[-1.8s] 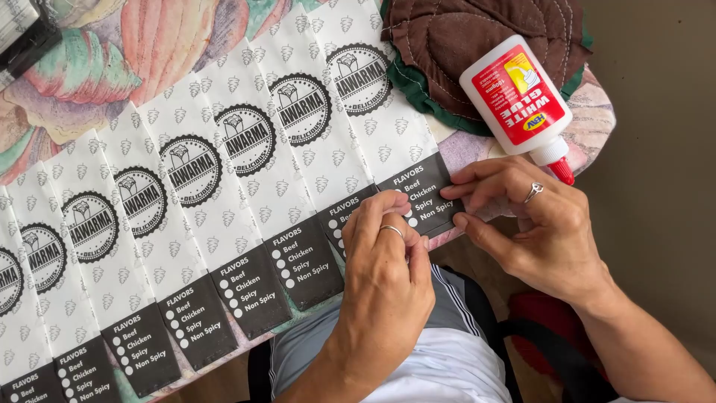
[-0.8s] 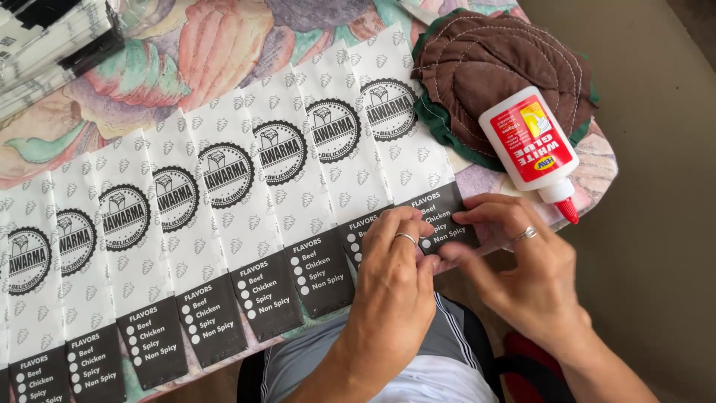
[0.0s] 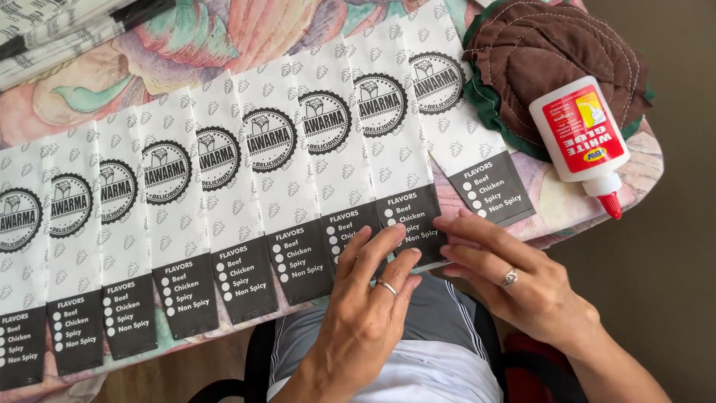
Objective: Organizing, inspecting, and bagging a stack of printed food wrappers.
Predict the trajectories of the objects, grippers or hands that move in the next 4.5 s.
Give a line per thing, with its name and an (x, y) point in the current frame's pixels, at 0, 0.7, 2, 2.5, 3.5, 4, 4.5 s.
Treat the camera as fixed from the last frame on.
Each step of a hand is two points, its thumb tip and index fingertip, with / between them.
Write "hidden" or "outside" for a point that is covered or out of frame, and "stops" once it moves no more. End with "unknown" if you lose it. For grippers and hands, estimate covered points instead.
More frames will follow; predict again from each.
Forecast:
left hand: (418, 272)/(415, 252) (412, 251)/(406, 266) (402, 260)/(404, 245) (342, 295)/(341, 279) (342, 277)/(350, 283) (351, 274)/(341, 260) (369, 266)/(342, 245)
right hand: (450, 274)/(445, 251) (449, 246)/(452, 249) (432, 243)/(444, 230) (444, 236)/(426, 228) (394, 270)/(390, 272) (366, 267)/(374, 250) (383, 259)/(383, 257)

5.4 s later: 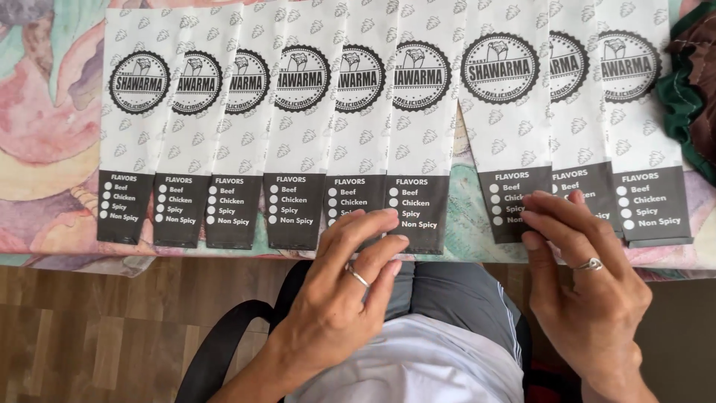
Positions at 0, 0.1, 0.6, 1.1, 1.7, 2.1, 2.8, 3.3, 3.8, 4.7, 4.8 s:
shawarma paper wrapper: (422, 118) (422, 118) (431, 120) (432, 119) (431, 121) (429, 122) (463, 116) stops
shawarma paper wrapper: (359, 118) (359, 118) (359, 118) (359, 118) (359, 118) (359, 118) (354, 121) (360, 122) (359, 123) (380, 123) (396, 117)
left hand: (400, 258)/(407, 244) (394, 257)/(399, 239) (401, 253)/(408, 252) (410, 241)/(404, 247) (441, 237)/(411, 208) (379, 251)/(413, 219) (336, 258)/(332, 237) (328, 246)/(336, 247) (332, 242)/(321, 223) (291, 260)/(275, 244) (262, 263)/(241, 243)
right hand: (524, 231)/(518, 217) (470, 262)/(460, 241) (458, 266)/(453, 252) (452, 241)/(458, 249) (454, 237)/(450, 225) (453, 244)/(448, 227) (368, 262)/(366, 242) (383, 254)/(376, 250) (360, 234)/(366, 226) (389, 249)/(391, 234) (410, 234)/(402, 224)

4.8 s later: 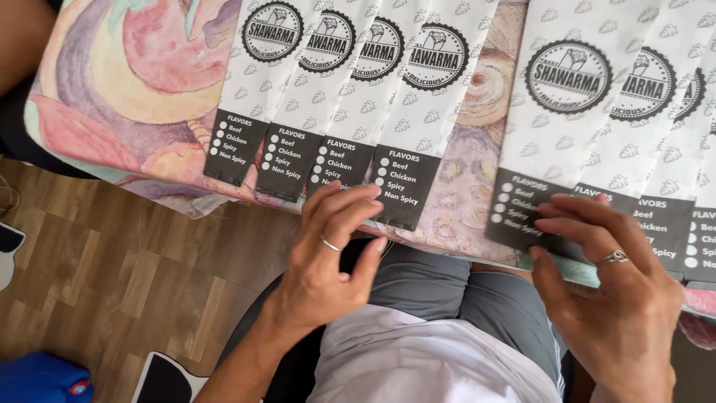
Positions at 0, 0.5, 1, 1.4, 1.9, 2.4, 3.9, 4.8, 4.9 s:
shawarma paper wrapper: (427, 93) (441, 97) (445, 102) (445, 103) (444, 105) (445, 106) (483, 108) stops
shawarma paper wrapper: (369, 86) (369, 86) (369, 86) (369, 86) (369, 86) (369, 86) (410, 95) (408, 101) (406, 101)
left hand: (382, 234)/(376, 209) (394, 232)/(394, 217) (392, 228)/(389, 230) (398, 220)/(391, 227) (382, 214)/(395, 200) (383, 216)/(396, 201) (355, 220)/(362, 200) (359, 215)/(350, 219) (381, 216)/(353, 206)
right hand: (540, 239)/(540, 227) (426, 248)/(431, 228) (445, 244)/(447, 238) (447, 225)/(447, 232) (441, 225)/(436, 211) (439, 230)/(439, 212) (388, 238)/(386, 214) (396, 221)/(398, 226) (397, 221)/(398, 216)

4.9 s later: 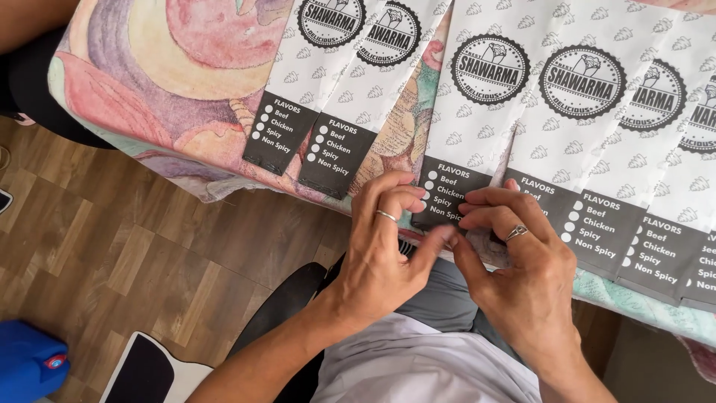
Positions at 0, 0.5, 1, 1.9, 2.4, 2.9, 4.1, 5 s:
shawarma paper wrapper: (480, 105) (481, 106) (479, 106) (542, 123) (574, 119) stops
shawarma paper wrapper: (373, 69) (373, 69) (373, 69) (454, 88) (453, 96) (453, 98) (454, 97) (518, 112)
shawarma paper wrapper: (314, 53) (314, 53) (314, 53) (314, 53) (314, 53) (314, 53) (314, 53) (431, 97)
left hand: (449, 224)/(418, 210) (426, 210)/(409, 197) (439, 222)/(423, 198) (451, 256)/(433, 192) (389, 225)/(394, 214) (389, 214)/(384, 217) (368, 202)/(371, 182) (396, 249)/(373, 177)
right hand: (459, 230)/(464, 226) (450, 225)/(457, 218) (460, 233)/(460, 220) (520, 255)/(515, 222) (424, 244)/(428, 231) (434, 228)/(430, 236) (429, 235)/(430, 216) (501, 244)/(468, 223)

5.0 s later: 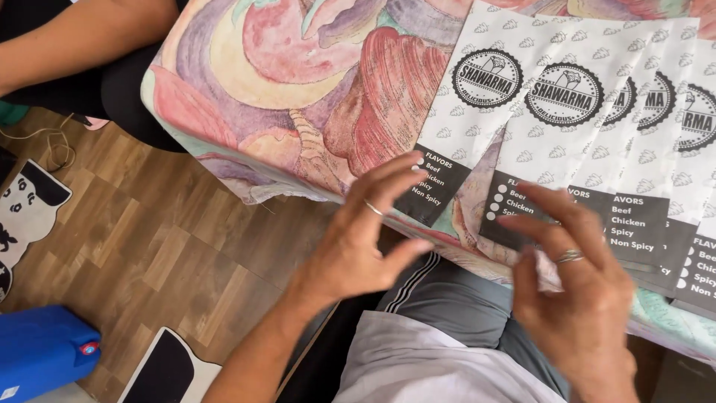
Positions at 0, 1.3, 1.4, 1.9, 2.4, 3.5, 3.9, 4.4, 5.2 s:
shawarma paper wrapper: (472, 112) (472, 112) (472, 112) (471, 113) (473, 111) (505, 119) (479, 114) hidden hidden
stack of shawarma wrappers: hidden hidden hidden hidden hidden hidden hidden (705, 166) (691, 159)
left hand: (433, 242)/(420, 173) (415, 206)/(406, 209) (414, 207)/(404, 206) (403, 203)/(412, 185) (413, 197)/(400, 181) (445, 196)/(438, 191) (511, 178)/(481, 99) (649, 198)/(602, 94) outside/(650, 99)
right hand: (533, 241)/(503, 219) (454, 217)/(450, 227) (454, 220)/(454, 228) (446, 224)/(452, 211) (456, 223)/(450, 206) (499, 245)/(495, 209) outside outside (642, 164)/(701, 135)

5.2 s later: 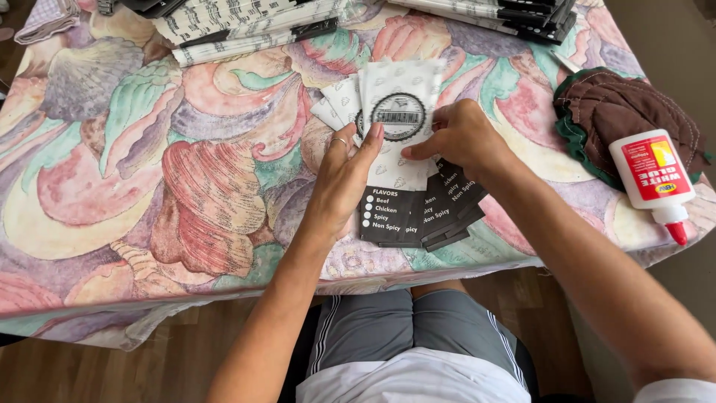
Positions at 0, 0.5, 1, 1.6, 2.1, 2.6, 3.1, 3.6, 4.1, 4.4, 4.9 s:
stack of shawarma wrappers: (403, 151) (373, 113) (341, 130) (364, 126) (392, 166) (408, 183) (411, 196) (409, 194) (410, 185) stops
left hand: (385, 122)/(357, 127) (374, 147)/(369, 141) (353, 146)/(353, 141) (375, 158)/(347, 122) (337, 181)/(279, 115) (358, 205)/(307, 118) (362, 204)/(326, 128) stops
right hand: (391, 164)/(416, 130) (392, 128)/(365, 61) (429, 146)/(421, 96) (445, 174)/(476, 125) (508, 159)/(516, 152) (541, 172)/(518, 157) (540, 188)/(535, 182) (546, 198)/(545, 192) (536, 178)/(539, 172) (545, 195)/(548, 188) (548, 189)/(552, 185)

